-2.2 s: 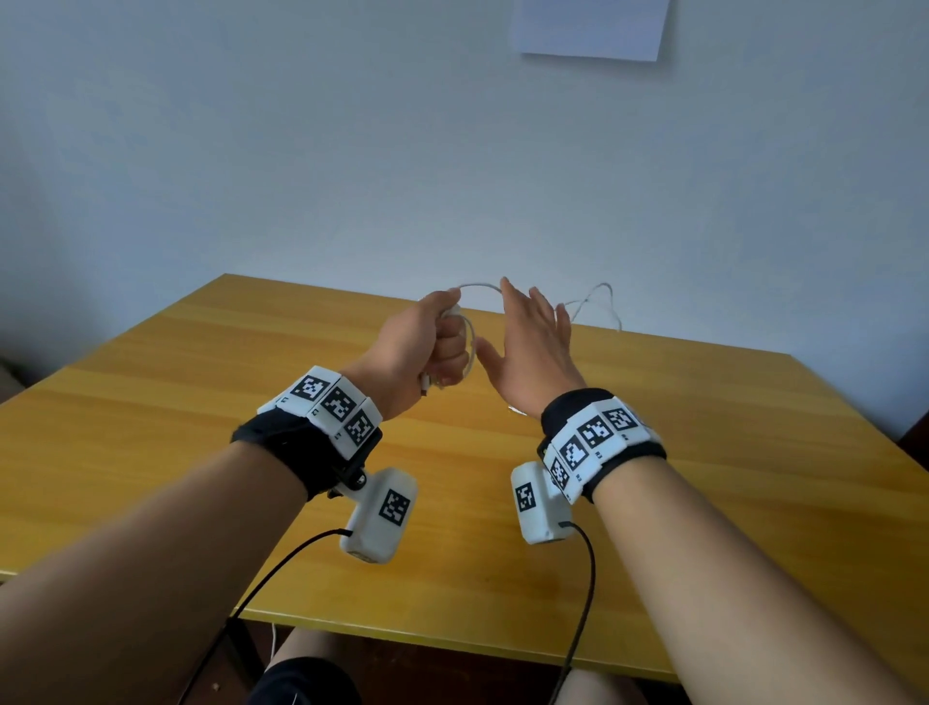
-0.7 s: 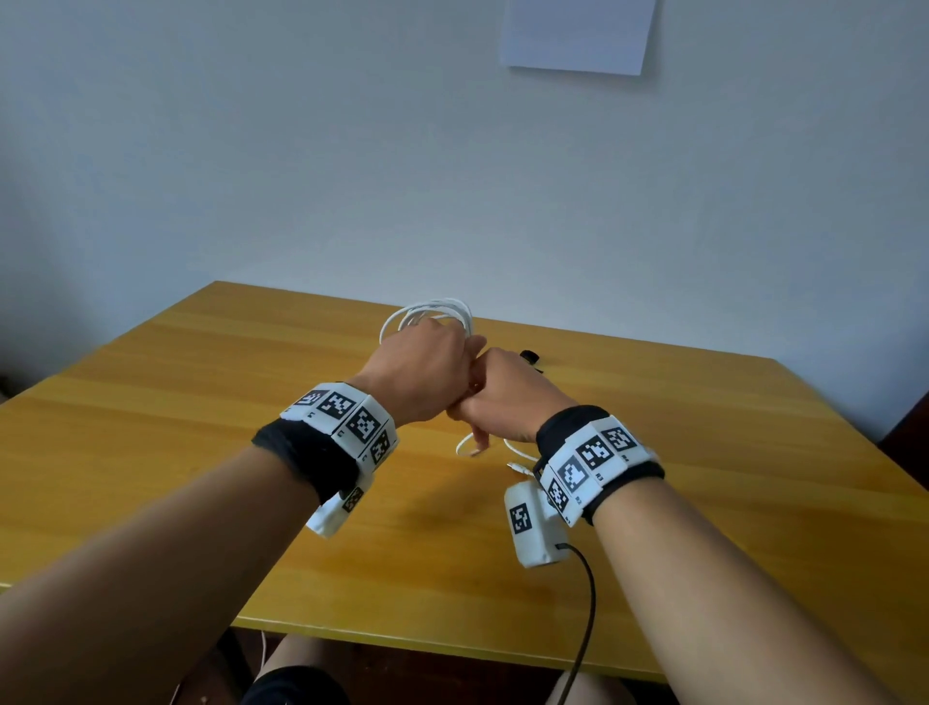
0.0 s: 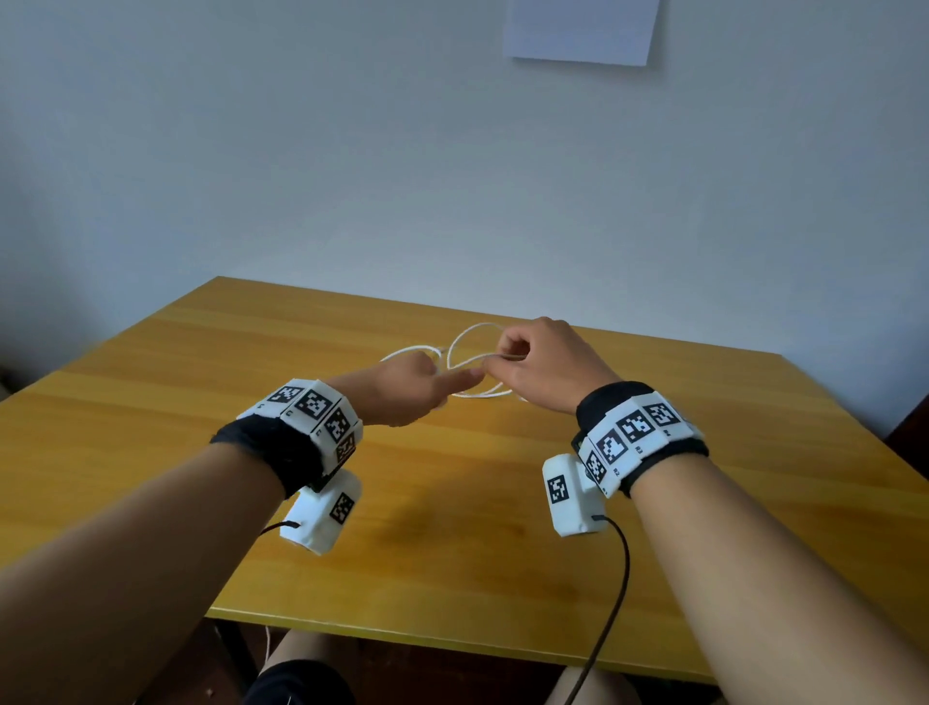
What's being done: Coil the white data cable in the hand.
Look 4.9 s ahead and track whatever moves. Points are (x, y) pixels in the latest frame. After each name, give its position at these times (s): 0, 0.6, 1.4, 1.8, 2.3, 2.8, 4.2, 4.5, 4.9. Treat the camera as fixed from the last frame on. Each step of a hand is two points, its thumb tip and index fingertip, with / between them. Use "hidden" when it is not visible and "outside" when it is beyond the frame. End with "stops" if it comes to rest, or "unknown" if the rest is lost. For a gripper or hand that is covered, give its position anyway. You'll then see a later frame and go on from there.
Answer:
white data cable: (453, 363) (478, 355) (405, 272) (409, 302) (401, 342) (470, 392) (416, 297) (402, 322) (421, 350)
left hand: (489, 369)/(417, 399) (480, 303)/(425, 331) (447, 256)/(490, 292) (456, 318)/(438, 355) (473, 358)/(419, 402) (480, 358)/(425, 360) (466, 315)/(439, 360) (453, 340)/(437, 378) (489, 361)/(426, 382)
right hand: (483, 360)/(508, 375) (480, 341)/(483, 368) (434, 390)/(436, 389) (438, 370)/(438, 372) (474, 387)/(457, 369) (463, 349)/(492, 375) (434, 389)/(449, 398) (447, 388)/(471, 399) (481, 381)/(493, 384)

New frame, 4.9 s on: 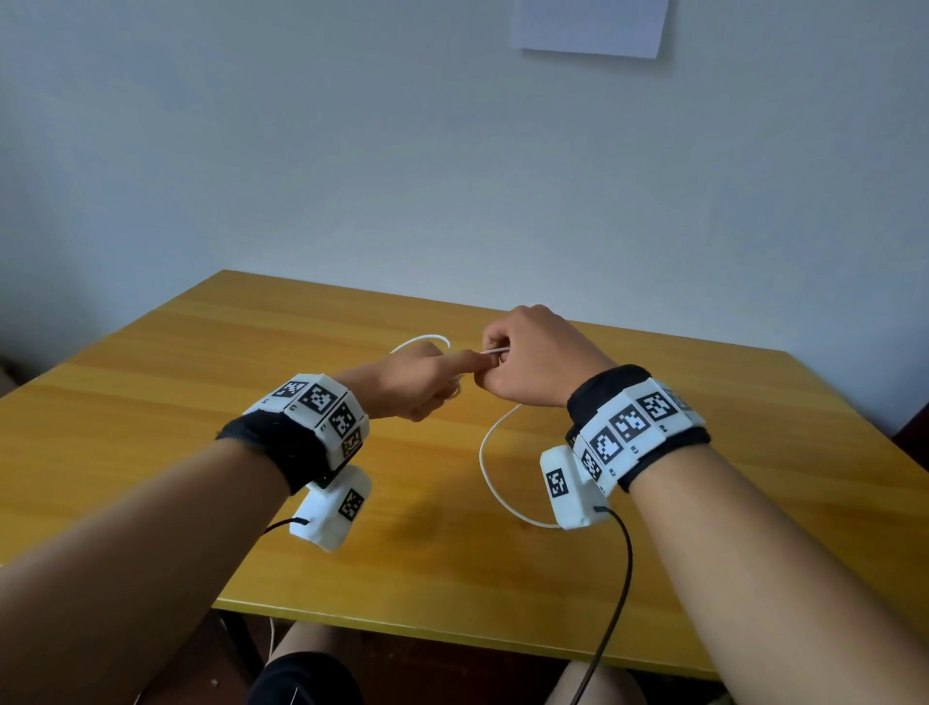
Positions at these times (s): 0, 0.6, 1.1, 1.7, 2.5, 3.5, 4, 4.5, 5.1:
white data cable: (428, 345) (488, 338) (478, 295) (412, 267) (391, 339) (466, 302) (396, 294) (407, 352) (469, 398)
left hand: (497, 356)/(434, 376) (481, 297)/(424, 319) (454, 242)/(429, 290) (453, 250)/(457, 316) (459, 355)/(399, 390) (457, 270)/(415, 306) (462, 290)/(434, 339) (476, 347)/(422, 405) (486, 416)/(448, 413)
right hand: (489, 376)/(500, 379) (493, 338)/(502, 356) (467, 332)/(469, 352) (423, 362)/(439, 381) (474, 367)/(479, 375) (455, 361)/(464, 411) (432, 398)/(447, 427) (456, 388)/(464, 393) (450, 370)/(434, 352)

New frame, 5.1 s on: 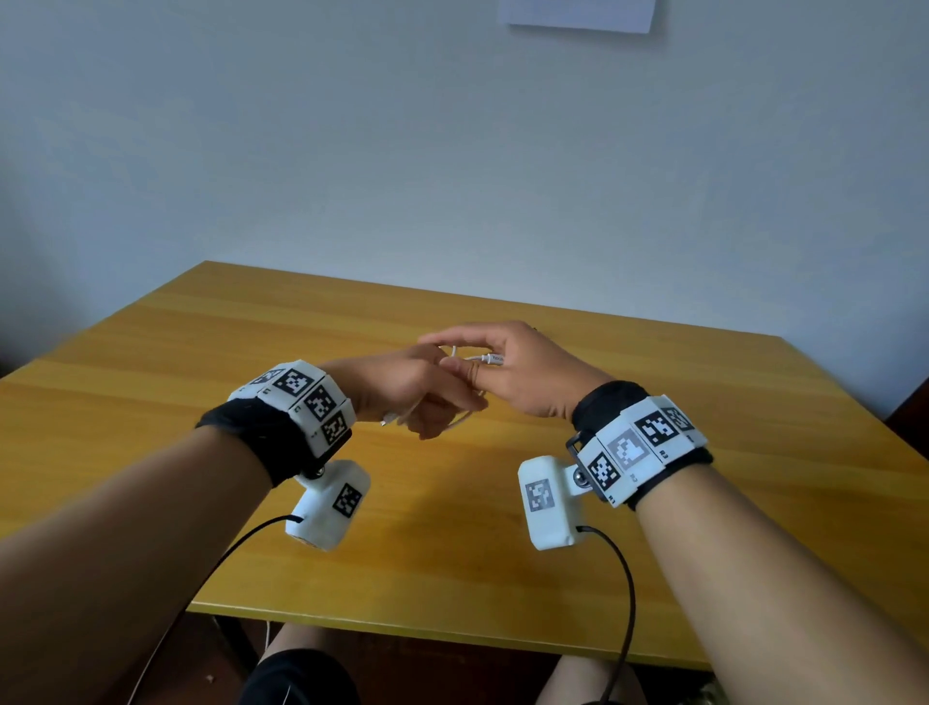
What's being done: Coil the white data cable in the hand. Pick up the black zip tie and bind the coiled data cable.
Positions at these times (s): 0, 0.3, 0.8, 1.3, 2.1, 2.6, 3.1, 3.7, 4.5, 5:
white data cable: (457, 390) (437, 402) (453, 370) (457, 345) (449, 339) (459, 335) (456, 349) (463, 339) (452, 329) (451, 326)
left hand: (476, 408)/(435, 406) (482, 383)/(466, 386) (462, 345)/(454, 361) (459, 326)/(450, 322) (447, 319)/(440, 340) (452, 321)/(452, 338) (461, 339)/(465, 353) (460, 327)/(462, 342) (440, 302)/(444, 317) (440, 300)/(444, 315)
right hand: (438, 360)/(421, 343) (443, 337)/(452, 369) (448, 318)/(467, 349) (459, 304)/(468, 335) (441, 306)/(447, 317) (442, 307)/(450, 314) (429, 292)/(440, 315) (461, 300)/(462, 303) (512, 322)/(503, 327) (504, 347)/(508, 339)

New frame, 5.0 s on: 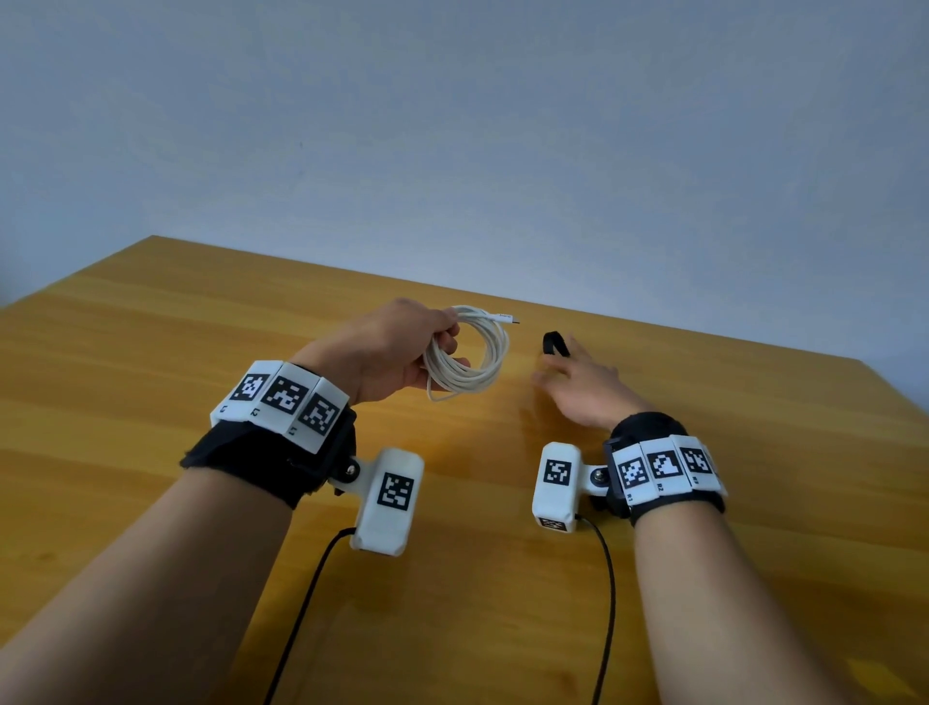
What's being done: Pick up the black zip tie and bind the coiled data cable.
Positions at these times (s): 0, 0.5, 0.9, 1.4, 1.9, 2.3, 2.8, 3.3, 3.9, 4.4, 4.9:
white data cable: (467, 350) (461, 349) (465, 353) (493, 339) (499, 348) (507, 346) (498, 341) (494, 340) (503, 344) stops
black cable tie strap: (555, 343) (539, 344) (564, 362) (594, 330) (579, 330) (565, 296) (544, 296) (530, 312) (531, 288) (515, 290) (518, 270)
left hand: (453, 311)/(458, 335) (448, 311)/(455, 336) (452, 313)/(460, 337) (481, 296)/(488, 322) (494, 306)/(500, 335) (501, 302)/(506, 329) (492, 296)/(498, 325) (484, 287)/(491, 322) (492, 292)/(503, 326) (489, 315)/(502, 325) (484, 261)/(506, 316)
right hand: (533, 372)/(535, 358) (531, 362)/(532, 351) (557, 339)/(567, 331) (570, 318)/(563, 285) (556, 295)/(540, 282) (547, 291)/(540, 262) (551, 280)/(546, 246) (544, 297)/(536, 268) (528, 306)/(520, 275) (510, 308)/(502, 274) (522, 305)/(517, 276)

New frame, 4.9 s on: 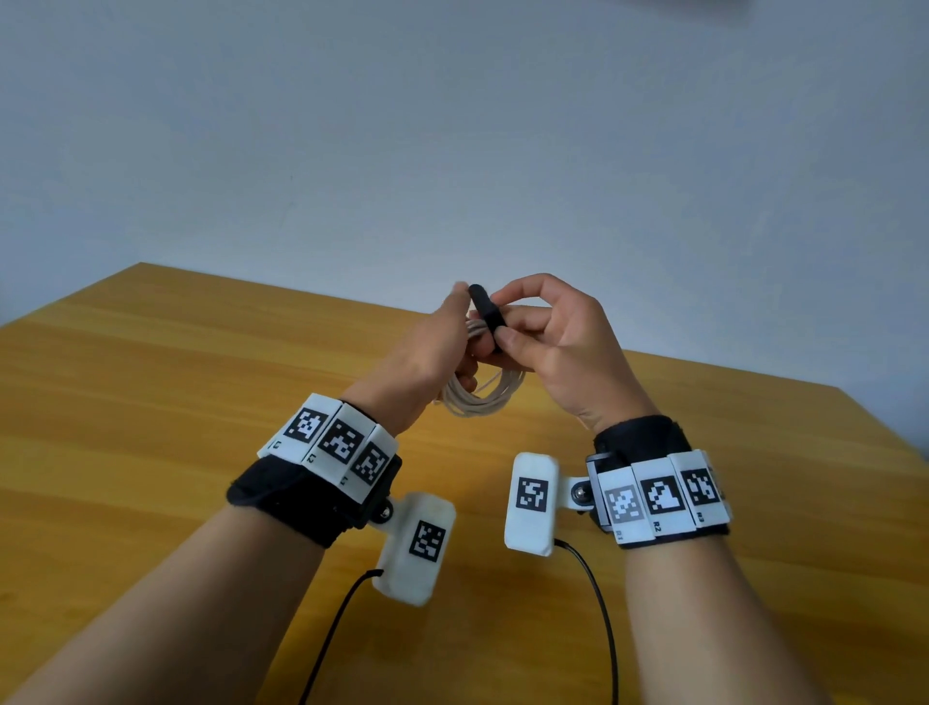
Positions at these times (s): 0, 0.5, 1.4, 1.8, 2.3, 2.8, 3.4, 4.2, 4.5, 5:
white data cable: (480, 375) (478, 384) (480, 378) (486, 381) (489, 375) (492, 376) (487, 372) (500, 357) (494, 363) (493, 367)
black cable tie strap: (488, 310) (472, 322) (493, 318) (505, 321) (501, 327) (501, 324) (490, 314) (498, 306) (496, 301) (512, 299)
left hand: (464, 294)/(486, 348) (459, 308)/(480, 343) (461, 290)/(488, 327) (480, 287)/(498, 329) (509, 288)/(487, 329) (525, 323)/(504, 333) (513, 315)/(498, 319) (465, 280)/(493, 307) (507, 311)/(504, 311) (508, 324)/(508, 304)
right hand: (501, 336)/(496, 308) (486, 342)/(474, 309) (497, 319)/(503, 295) (506, 313)/(508, 285) (510, 301)/(510, 292) (523, 297)/(524, 287) (516, 312)/(508, 306) (507, 317)/(508, 287) (498, 327)/(498, 282) (494, 328)/(512, 259)

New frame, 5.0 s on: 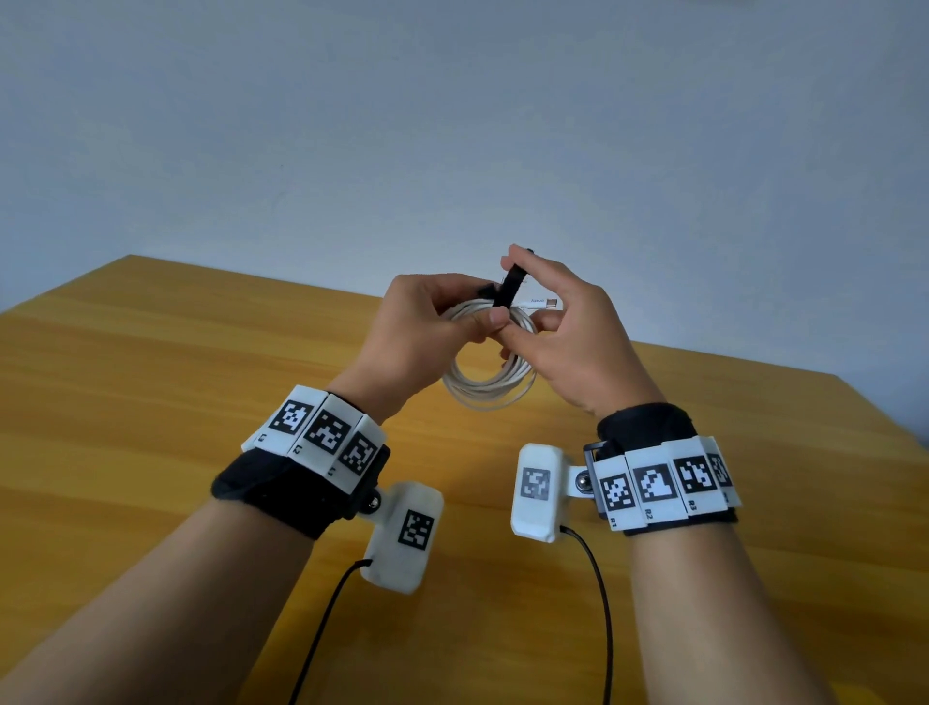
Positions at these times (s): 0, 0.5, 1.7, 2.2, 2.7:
black cable tie strap: (508, 286) (491, 291) (464, 302) (481, 302) (462, 307)
left hand: (505, 312)/(504, 292) (498, 302)/(501, 282) (479, 309)/(478, 314) (474, 307)/(486, 324) (476, 295)/(470, 312)
right hand: (490, 316)/(507, 245) (484, 324)/(489, 338) (478, 328)/(481, 323) (486, 320)/(495, 302) (478, 323)/(492, 299)

